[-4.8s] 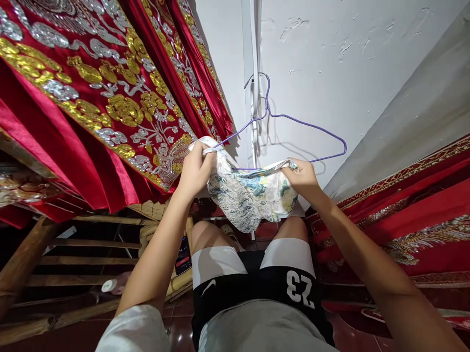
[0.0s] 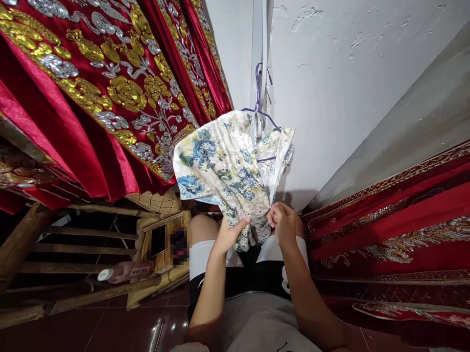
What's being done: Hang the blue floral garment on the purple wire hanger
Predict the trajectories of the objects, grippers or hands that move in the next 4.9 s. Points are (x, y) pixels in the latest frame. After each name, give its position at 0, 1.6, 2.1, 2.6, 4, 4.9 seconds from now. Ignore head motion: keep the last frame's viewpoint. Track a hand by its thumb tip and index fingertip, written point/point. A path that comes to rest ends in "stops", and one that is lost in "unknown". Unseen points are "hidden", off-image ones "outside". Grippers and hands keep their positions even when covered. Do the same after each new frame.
blue floral garment: (235, 176) (253, 180) (254, 177) (251, 178) (261, 232) (245, 196)
left hand: (249, 217)/(245, 210) (260, 140)/(262, 128) (247, 128)/(248, 133) (191, 176)/(197, 179) (258, 203)/(250, 223) (196, 175)/(195, 183)
right hand: (270, 205)/(272, 215) (263, 144)/(264, 156) (263, 158)/(263, 167) (268, 205)/(269, 214) (258, 225)/(264, 225) (279, 164)/(284, 170)

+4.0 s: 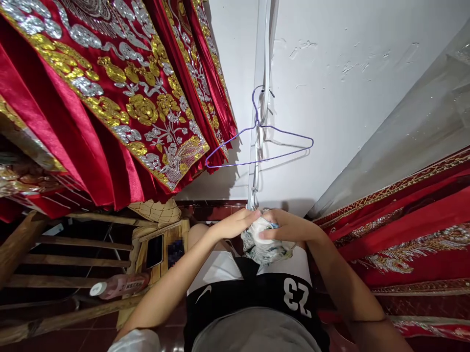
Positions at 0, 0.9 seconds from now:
blue floral garment: (264, 242) (247, 206)
left hand: (261, 212)/(252, 233) (199, 184)/(197, 192)
right hand: (261, 235)/(266, 235) (280, 174)/(285, 180)

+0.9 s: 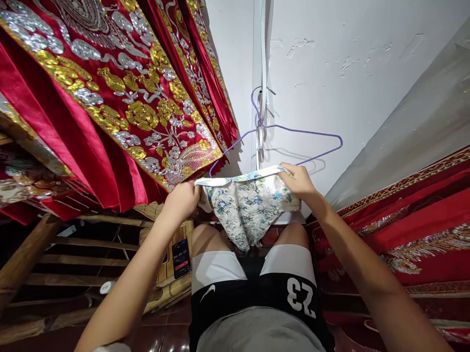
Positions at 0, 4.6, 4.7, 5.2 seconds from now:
blue floral garment: (248, 205) (247, 192) (252, 189) (251, 187)
left hand: (200, 185)/(199, 193) (247, 223)/(245, 205) (252, 222)/(248, 205) (241, 214)/(237, 207)
right hand: (281, 173)/(286, 179) (273, 214)/(275, 219) (268, 214)/(268, 219) (263, 220)/(264, 228)

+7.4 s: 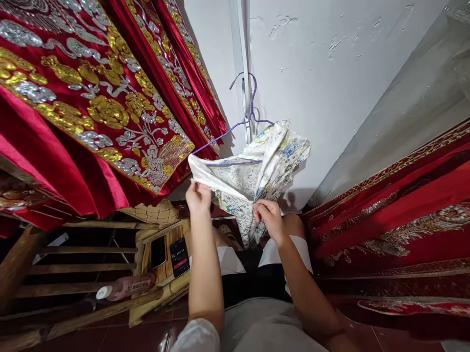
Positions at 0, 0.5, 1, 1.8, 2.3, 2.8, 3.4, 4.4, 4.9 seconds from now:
blue floral garment: (253, 181) (254, 211) (262, 230) (242, 205) (250, 200) (249, 194) (248, 205) (261, 189) (264, 178)
purple wire hanger: (246, 137) (246, 137) (246, 137) (246, 137) (246, 137) (246, 137) (246, 137) (267, 134) (255, 128)
left hand: (193, 176)/(198, 171) (231, 200)/(234, 206) (266, 217)/(267, 212) (238, 211)/(230, 222) (212, 190)/(214, 194) (206, 168)/(216, 166) (205, 161)/(213, 162) (218, 150)/(227, 142) (199, 140)/(199, 146)

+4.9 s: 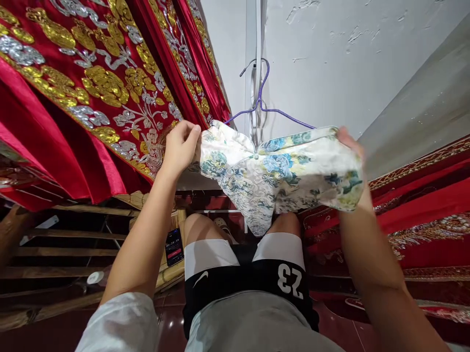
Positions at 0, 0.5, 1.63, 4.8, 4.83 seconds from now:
blue floral garment: (268, 174) (262, 178) (271, 152) (233, 179) (234, 179)
purple wire hanger: (263, 119) (263, 119) (273, 96) (250, 127) (250, 127)
left hand: (204, 129)/(203, 136) (189, 142)/(189, 149) (225, 135)/(204, 102) (228, 207)/(227, 205) (228, 207)/(227, 205)
right hand: (313, 143)/(312, 146) (345, 149)/(322, 150) (366, 116)/(330, 119) (268, 198)/(269, 211) (269, 199)/(270, 211)

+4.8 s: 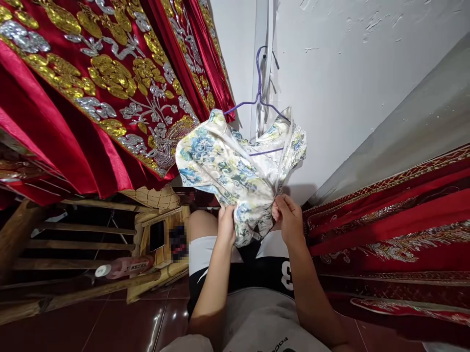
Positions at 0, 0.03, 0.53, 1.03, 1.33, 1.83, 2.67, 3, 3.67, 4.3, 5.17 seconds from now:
blue floral garment: (239, 176) (239, 176) (265, 163) (241, 166) (250, 166) (257, 168) (259, 186) (261, 205) (272, 230) (256, 199) (243, 190)
left hand: (233, 205)/(232, 202) (233, 205)/(232, 202) (259, 207)/(262, 209) (255, 213)/(257, 219) (254, 169)/(257, 158) (247, 107)/(243, 119) (220, 190)/(223, 182) (246, 193)/(245, 201) (268, 211)/(271, 197) (236, 220)/(226, 229) unknown
right hand: (275, 196)/(275, 209) (276, 197)/(276, 209) (264, 190)/(264, 200) (273, 110)/(270, 125) (268, 123)/(265, 136) (255, 139)/(261, 150) (277, 197)/(284, 207) (270, 202)/(274, 217) unknown

